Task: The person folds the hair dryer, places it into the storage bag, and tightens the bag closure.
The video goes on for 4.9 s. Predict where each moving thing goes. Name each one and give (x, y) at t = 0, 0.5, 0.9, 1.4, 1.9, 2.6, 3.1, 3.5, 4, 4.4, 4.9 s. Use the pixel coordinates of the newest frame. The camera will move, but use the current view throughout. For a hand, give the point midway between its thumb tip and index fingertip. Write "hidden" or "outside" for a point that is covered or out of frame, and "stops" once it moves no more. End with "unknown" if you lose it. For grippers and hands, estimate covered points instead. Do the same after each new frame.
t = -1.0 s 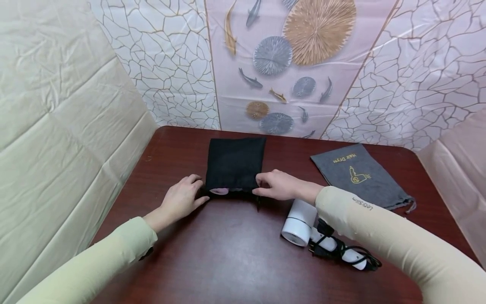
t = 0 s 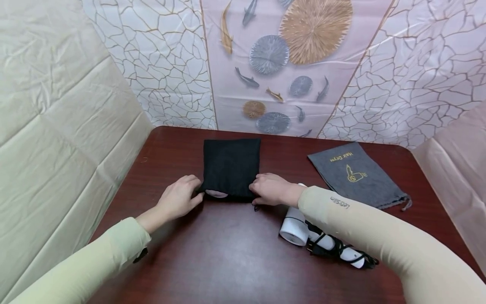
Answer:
black drawstring pouch: (231, 168) (231, 162) (230, 162) (229, 161) (229, 157) (232, 157) stops
left hand: (207, 191) (202, 178) (200, 177) (194, 177) (183, 169) (167, 170) (180, 160) (192, 155) (204, 157) (218, 165) (235, 177)
right hand: (261, 199) (264, 186) (262, 180) (270, 175) (287, 168) (303, 174) (293, 170) (279, 160) (282, 158) (297, 170) (314, 189)

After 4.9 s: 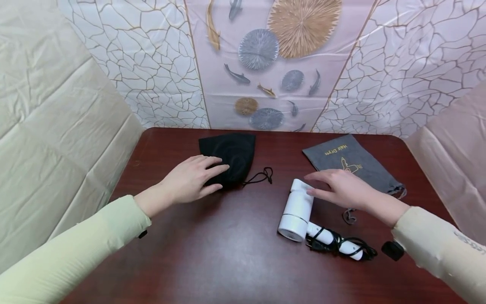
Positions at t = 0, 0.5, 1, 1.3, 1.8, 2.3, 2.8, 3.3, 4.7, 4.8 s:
white folding hair dryer with black cord: (306, 226) (306, 226) (306, 226) (306, 226) (304, 223) (302, 220) (291, 217) (289, 218) (294, 218) (294, 218)
left hand: (230, 176) (244, 190) (253, 199) (257, 203) (261, 211) (259, 212) (261, 214) (272, 216) (285, 223) (284, 223)
right hand: (310, 184) (320, 209) (321, 232) (319, 235) (316, 230) (316, 222) (308, 215) (306, 211) (325, 199) (326, 197)

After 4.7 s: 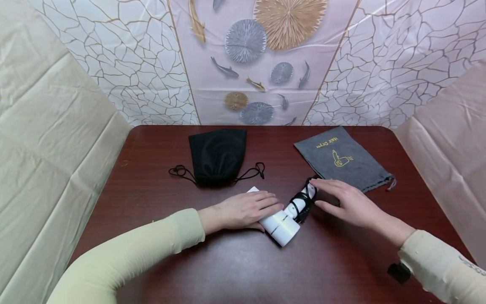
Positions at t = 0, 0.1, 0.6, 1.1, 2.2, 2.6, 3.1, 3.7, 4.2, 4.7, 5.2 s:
white folding hair dryer with black cord: (286, 213) (286, 212) (280, 205) (281, 204) (280, 202) (278, 201) (279, 200) (279, 200) (279, 203) (276, 204) (273, 204)
right hand: (317, 192) (318, 190) (313, 173) (304, 162) (294, 156) (290, 157) (290, 157) (281, 161) (278, 166) (272, 171) (269, 175)

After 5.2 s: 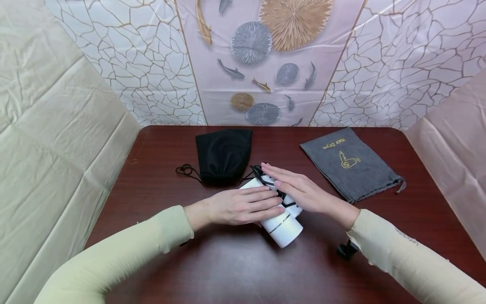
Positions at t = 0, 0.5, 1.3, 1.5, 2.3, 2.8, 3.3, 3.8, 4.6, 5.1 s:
white folding hair dryer with black cord: (276, 204) (271, 206) (265, 206) (264, 204) (260, 203) (259, 203) (260, 203) (260, 200) (260, 196) (261, 196)
gray hair dryer storage bag: (349, 161) (349, 161) (349, 161) (349, 161) (349, 161) (347, 162) (339, 164) (328, 169) (312, 167) (310, 165)
left hand: (277, 210) (273, 214) (264, 210) (262, 207) (249, 202) (251, 208) (254, 212) (259, 212) (254, 206) (259, 200)
right hand: (273, 175) (291, 176) (319, 180) (322, 182) (364, 184) (369, 188) (359, 182) (337, 171) (319, 158) (317, 153)

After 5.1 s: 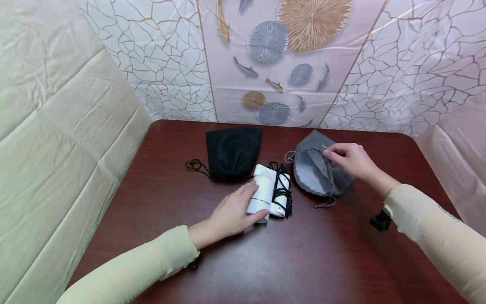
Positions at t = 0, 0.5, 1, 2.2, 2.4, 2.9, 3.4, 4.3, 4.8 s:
white folding hair dryer with black cord: (270, 193) (270, 193) (269, 194) (286, 194) (291, 194) (287, 189) (288, 186) (289, 181) (287, 179)
gray hair dryer storage bag: (320, 165) (321, 165) (320, 166) (317, 165) (316, 166) (315, 169) (315, 171) (311, 170) (308, 170)
left hand: (267, 197) (268, 195) (262, 199) (274, 197) (281, 197) (281, 190) (285, 185) (286, 177) (285, 174)
right hand: (327, 154) (327, 155) (326, 157) (317, 159) (315, 162) (314, 168) (309, 170) (306, 171) (302, 170)

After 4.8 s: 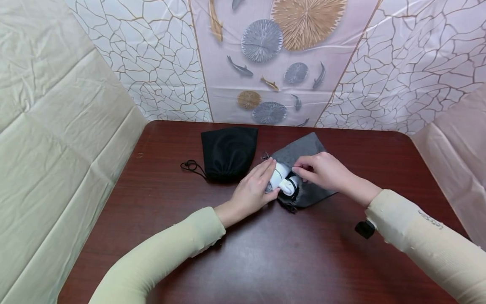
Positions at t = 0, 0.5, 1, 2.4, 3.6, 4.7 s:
left hand: (281, 174) (283, 177) (283, 183) (286, 170) (277, 172) (282, 185)
right hand: (298, 170) (295, 171) (293, 174) (296, 172) (294, 181) (325, 193)

